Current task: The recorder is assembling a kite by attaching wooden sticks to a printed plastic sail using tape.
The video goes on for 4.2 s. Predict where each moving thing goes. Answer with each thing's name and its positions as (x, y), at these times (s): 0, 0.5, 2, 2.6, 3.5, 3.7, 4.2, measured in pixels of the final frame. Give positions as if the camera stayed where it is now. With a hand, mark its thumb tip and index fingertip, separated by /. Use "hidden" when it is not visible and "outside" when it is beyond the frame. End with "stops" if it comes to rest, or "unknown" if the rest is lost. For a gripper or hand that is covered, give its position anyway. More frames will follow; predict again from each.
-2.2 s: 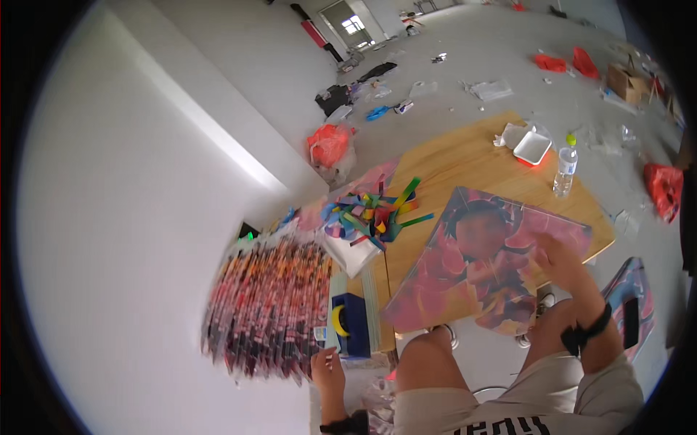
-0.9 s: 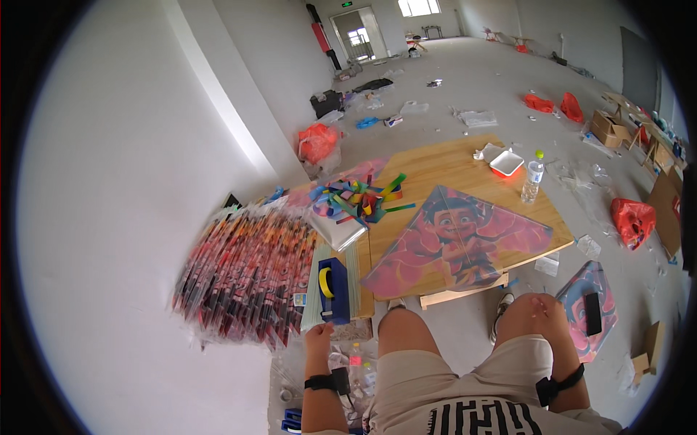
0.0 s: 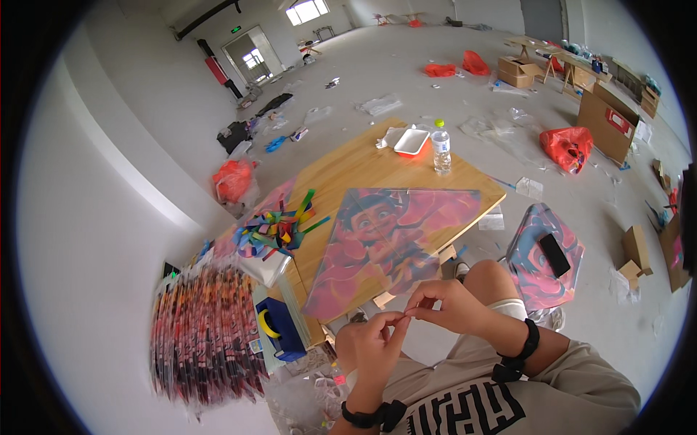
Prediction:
pink cartoon-printed kite sail: (383, 239) (383, 239) (383, 239) (397, 237) (394, 239) (394, 238) (396, 231)
small piece of clear tape: (406, 315) (421, 298) (408, 193) (408, 194) (407, 198) (407, 197) hidden
left hand: (406, 320)/(402, 316) (422, 301)/(414, 298) (409, 198)/(398, 196) (407, 198)/(399, 195) (407, 202)/(397, 203) (408, 201)/(398, 203) (397, 212)/(392, 213)
right hand: (413, 317)/(410, 309) (430, 298)/(427, 291) (412, 190)/(416, 189) (412, 188)/(416, 188) (410, 193)/(413, 191) (410, 193)/(414, 192) (409, 205)/(407, 189)

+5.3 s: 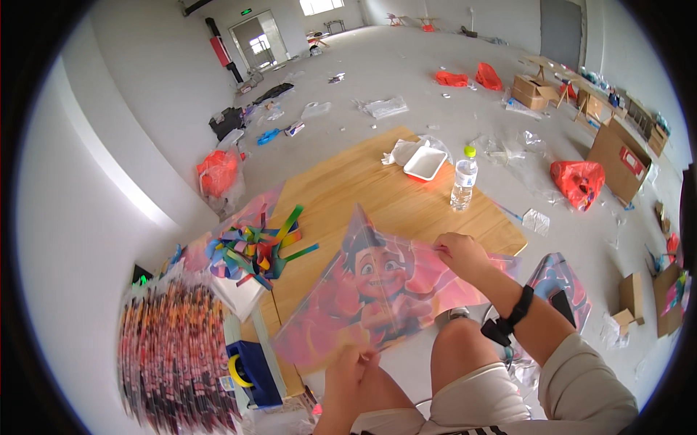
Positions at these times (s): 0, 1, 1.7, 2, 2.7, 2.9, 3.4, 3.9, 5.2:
pink cartoon-printed kite sail: (383, 291) outside outside outside outside outside outside (415, 394) (425, 265)
left hand: (377, 359)/(373, 354) outside outside outside outside outside outside outside/(304, 432) (384, 341)/(370, 325)
right hand: (440, 254)/(440, 248) outside outside outside outside outside outside (500, 338)/(493, 330) (436, 321)/(428, 299)

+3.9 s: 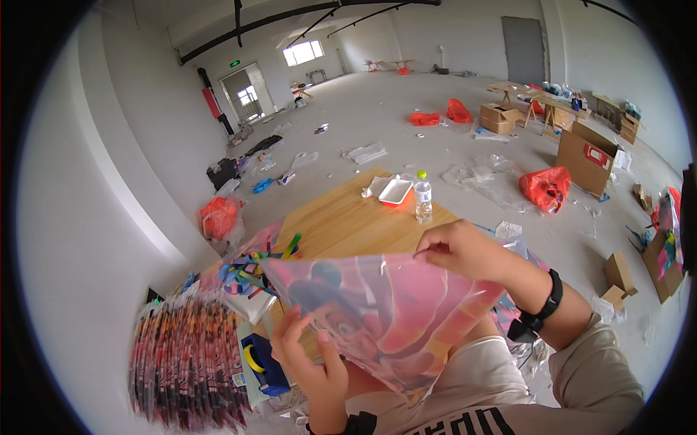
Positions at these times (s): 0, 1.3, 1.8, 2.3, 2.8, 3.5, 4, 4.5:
pink cartoon-printed kite sail: (383, 313) (401, 270) (386, 271) (385, 275) (385, 269) (377, 268) (371, 264) (370, 268)
left hand: (325, 335)/(308, 317) (374, 328)/(361, 314) (305, 338)/(297, 331) (375, 326)/(374, 312) (404, 307)/(396, 288) (392, 300)/(382, 282) (395, 320)/(385, 300) (356, 360)/(354, 361)
right hand: (425, 258)/(422, 257) (415, 309)/(405, 291) (408, 310)/(400, 295) (404, 314)/(395, 297) (429, 289)/(424, 287) (435, 291)/(430, 291) (432, 292)/(431, 292) (434, 317)/(441, 317)

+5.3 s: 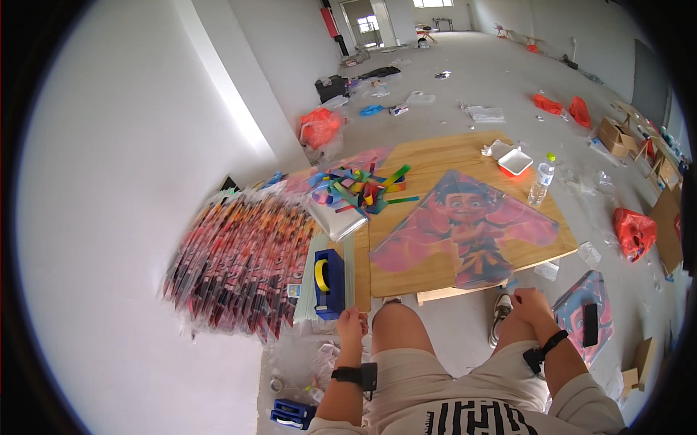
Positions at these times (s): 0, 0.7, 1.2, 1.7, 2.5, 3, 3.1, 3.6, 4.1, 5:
thin pale kite stick: hidden hidden (304, 276) (301, 270) (499, 276) (483, 260) (477, 261) (482, 262) (482, 261) (476, 263)
left hand: (353, 308)/(356, 309) (314, 317)/(316, 322) (305, 322)/(304, 325) (289, 318)/(289, 320) (434, 339)/(437, 339) (306, 306)/(304, 303) (305, 305)/(304, 304) (311, 293)/(320, 301) (307, 293)/(314, 298) (317, 319)/(308, 316)
right hand: (513, 298)/(518, 301) (508, 299)/(513, 302) (508, 300)/(513, 303) (506, 300)/(511, 302) (454, 324)/(446, 322) (458, 327)/(454, 328) stops

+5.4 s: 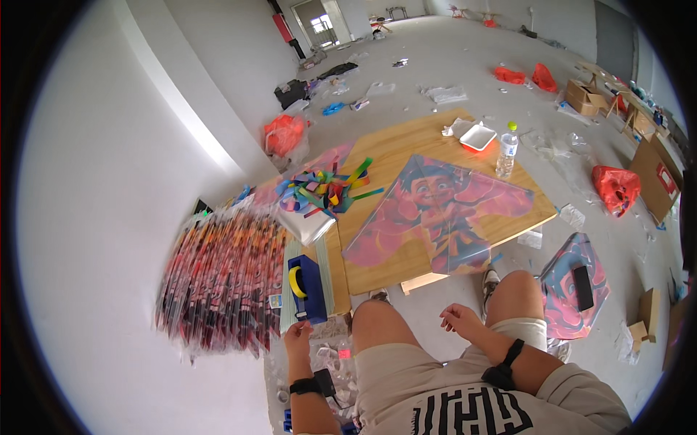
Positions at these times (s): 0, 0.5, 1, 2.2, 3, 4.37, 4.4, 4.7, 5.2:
thin pale kite stick: (449, 245) (457, 220) (465, 202) (457, 206) (456, 206) (454, 204) (455, 204) (453, 204) (448, 202)
left hand: (307, 324)/(305, 323) (361, 326)/(358, 325) (461, 301)/(461, 298) (459, 291)/(459, 291) (459, 293)/(460, 292) (458, 295)/(459, 294) (458, 295)/(459, 294) (458, 294)/(458, 293) (452, 290)/(452, 288)
right hand: (445, 315)/(442, 317) (457, 290)/(456, 286) (476, 244)/(477, 237) (466, 236)/(468, 228) (468, 232)/(464, 219) (469, 231)/(468, 223) (469, 231)/(467, 222) (467, 227)/(468, 220) (461, 229)/(463, 220)

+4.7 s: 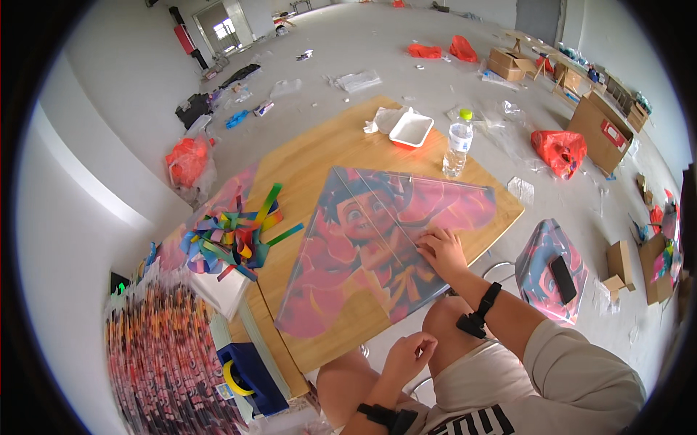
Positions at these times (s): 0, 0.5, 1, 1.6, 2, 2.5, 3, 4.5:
small piece of clear tape: hidden hidden (447, 350) (469, 362) (436, 303) (390, 210) (382, 203) hidden
left hand: (434, 343)/(433, 342) (425, 340)/(424, 336) (446, 358)/(446, 347) (463, 364)/(454, 363) (425, 308)/(411, 303) (384, 215)/(372, 206) (379, 208)/(365, 201) (386, 223)/(380, 206)
right hand: (422, 252)/(421, 243) (417, 262)/(417, 249) (452, 357)/(444, 341) (490, 365)/(492, 365) (452, 301)/(452, 271) (398, 209)/(404, 201) (387, 204)/(391, 196) (409, 252)/(402, 225)

